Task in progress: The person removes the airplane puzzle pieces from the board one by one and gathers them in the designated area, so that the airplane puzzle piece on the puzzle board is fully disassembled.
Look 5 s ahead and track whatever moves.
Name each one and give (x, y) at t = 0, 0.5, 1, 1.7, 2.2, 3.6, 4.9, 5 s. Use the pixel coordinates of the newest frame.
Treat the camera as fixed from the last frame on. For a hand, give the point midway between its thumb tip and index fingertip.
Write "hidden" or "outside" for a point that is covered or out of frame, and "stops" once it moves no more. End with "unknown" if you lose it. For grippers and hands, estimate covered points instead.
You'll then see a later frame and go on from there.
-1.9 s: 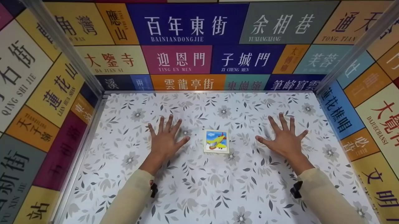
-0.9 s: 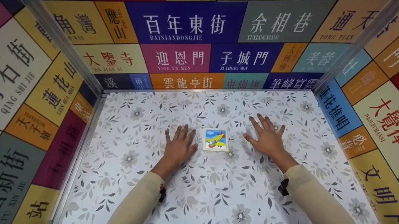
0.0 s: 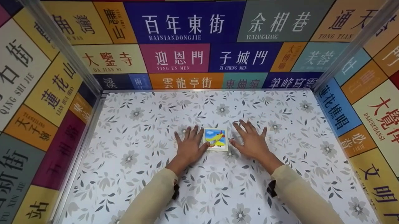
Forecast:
left hand: (209, 132) (210, 131) (210, 132) (214, 140) (215, 139) unknown
right hand: (236, 128) (231, 130) (229, 130) (227, 131) (222, 132) (214, 130) stops

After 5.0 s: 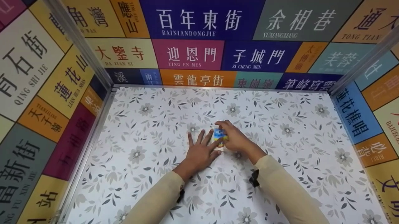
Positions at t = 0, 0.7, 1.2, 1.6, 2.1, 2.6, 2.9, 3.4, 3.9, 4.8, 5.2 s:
blue puzzle piece with white cloud: (217, 132) (217, 131) (217, 132) (217, 132) (218, 132) (223, 131) (235, 132) (245, 137) (249, 138) stops
right hand: (225, 129) (222, 126) (221, 125) (221, 127) (221, 130) (226, 129) (238, 129) (250, 136) (254, 137) stops

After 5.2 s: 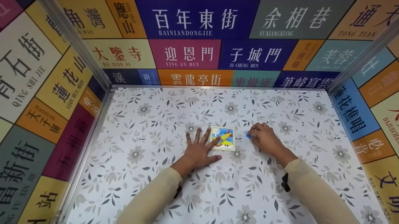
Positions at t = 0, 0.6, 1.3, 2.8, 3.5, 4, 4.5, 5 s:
right hand: (253, 134) (253, 134) (240, 130) (226, 128) stops

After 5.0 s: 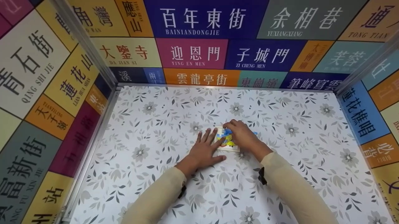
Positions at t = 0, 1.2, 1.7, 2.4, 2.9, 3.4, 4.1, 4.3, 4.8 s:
blue sky puzzle piece: (228, 132) (229, 133) (243, 137) (263, 137) (268, 138) (267, 138) (268, 138) (267, 138) hidden
right hand: (231, 128) (231, 130) (245, 135) (265, 134) (270, 136) (271, 136) (271, 137) (271, 136) (265, 133)

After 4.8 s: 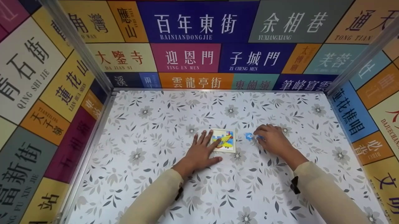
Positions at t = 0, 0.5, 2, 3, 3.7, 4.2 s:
right hand: (259, 134) (248, 133) (230, 132) stops

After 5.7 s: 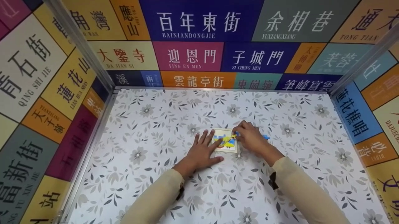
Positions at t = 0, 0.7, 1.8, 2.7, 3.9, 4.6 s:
puzzle piece with yellow airplane tail: (236, 136) (246, 139) (271, 140) (276, 140) stops
right hand: (238, 132) (250, 135) (273, 137) (280, 137) (278, 139) (277, 139)

